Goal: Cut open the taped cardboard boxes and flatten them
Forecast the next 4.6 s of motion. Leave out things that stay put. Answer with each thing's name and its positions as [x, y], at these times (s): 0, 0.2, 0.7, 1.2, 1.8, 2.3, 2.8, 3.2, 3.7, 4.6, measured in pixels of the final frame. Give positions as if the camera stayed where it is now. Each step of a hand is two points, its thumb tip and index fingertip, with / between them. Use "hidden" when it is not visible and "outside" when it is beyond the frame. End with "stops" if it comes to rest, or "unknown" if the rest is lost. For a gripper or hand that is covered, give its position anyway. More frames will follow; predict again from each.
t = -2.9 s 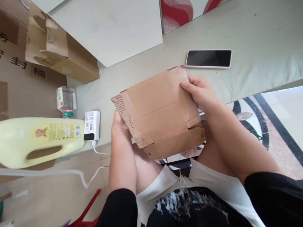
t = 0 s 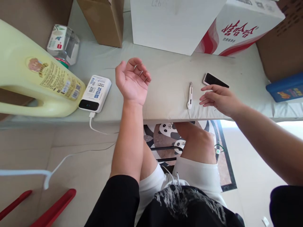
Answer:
brown cardboard box with torn tape: [103, 19] [103, 19] [103, 19] [103, 19] [121, 28] [167, 90] [164, 88] [167, 85] [167, 86] [170, 87]
left hand: [116, 54]/[138, 63] [125, 57]/[144, 66] [122, 62]/[135, 66] [118, 60]/[127, 61] [101, 70]/[103, 72] [116, 50]/[128, 47] [132, 50]/[146, 55] [134, 50]/[149, 59] [146, 59]/[150, 66] [157, 64]/[157, 58]
right hand: [205, 93]/[202, 91] [210, 98]/[208, 96] [193, 91]/[191, 89] [105, 8]/[97, 12] [146, 39]/[136, 40] [202, 108]/[202, 104] unknown

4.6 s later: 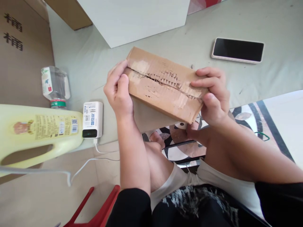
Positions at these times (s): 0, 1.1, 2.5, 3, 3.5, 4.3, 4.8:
brown cardboard box with torn tape: [163, 85] [153, 47] [160, 78] [161, 77] [167, 72] stops
white utility knife: [185, 95] [185, 95] [194, 84] [238, 60] [241, 119] [215, 123] [224, 126]
left hand: [126, 75]/[126, 64] [119, 76]/[134, 82] [142, 77]/[146, 74] [143, 80]/[147, 73] [149, 81]/[152, 70] stops
right hand: [208, 96]/[189, 85] [181, 112]/[176, 79] [195, 98]/[192, 97] [224, 90]/[219, 83] [228, 132]/[224, 130] [206, 127]/[208, 130] [207, 127]/[215, 131]

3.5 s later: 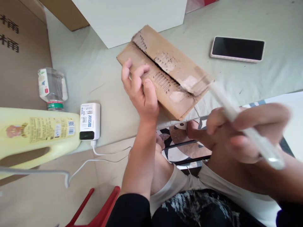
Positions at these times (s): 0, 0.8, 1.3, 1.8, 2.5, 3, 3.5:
brown cardboard box with torn tape: [163, 73] [166, 72] [166, 72] [168, 71] [170, 70] [170, 70] [164, 72]
white utility knife: [241, 121] [215, 126] [224, 128] [224, 126] [235, 129] [244, 134] [258, 84]
right hand: [227, 136]/[223, 132] [204, 129]/[206, 133] [205, 130]/[214, 134] [203, 127]/[211, 130] [213, 127]/[219, 133] [216, 135]/[227, 144] [214, 104]/[222, 92]

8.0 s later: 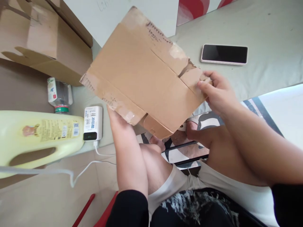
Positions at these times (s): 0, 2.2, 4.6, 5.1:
brown cardboard box: [52, 47] [52, 47] [147, 84] [156, 84]
left hand: [104, 92]/[116, 83] [109, 79]/[124, 78] unknown

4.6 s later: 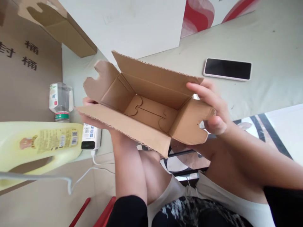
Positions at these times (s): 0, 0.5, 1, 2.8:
brown cardboard box: [149, 104] [155, 99] [154, 108] [147, 97]

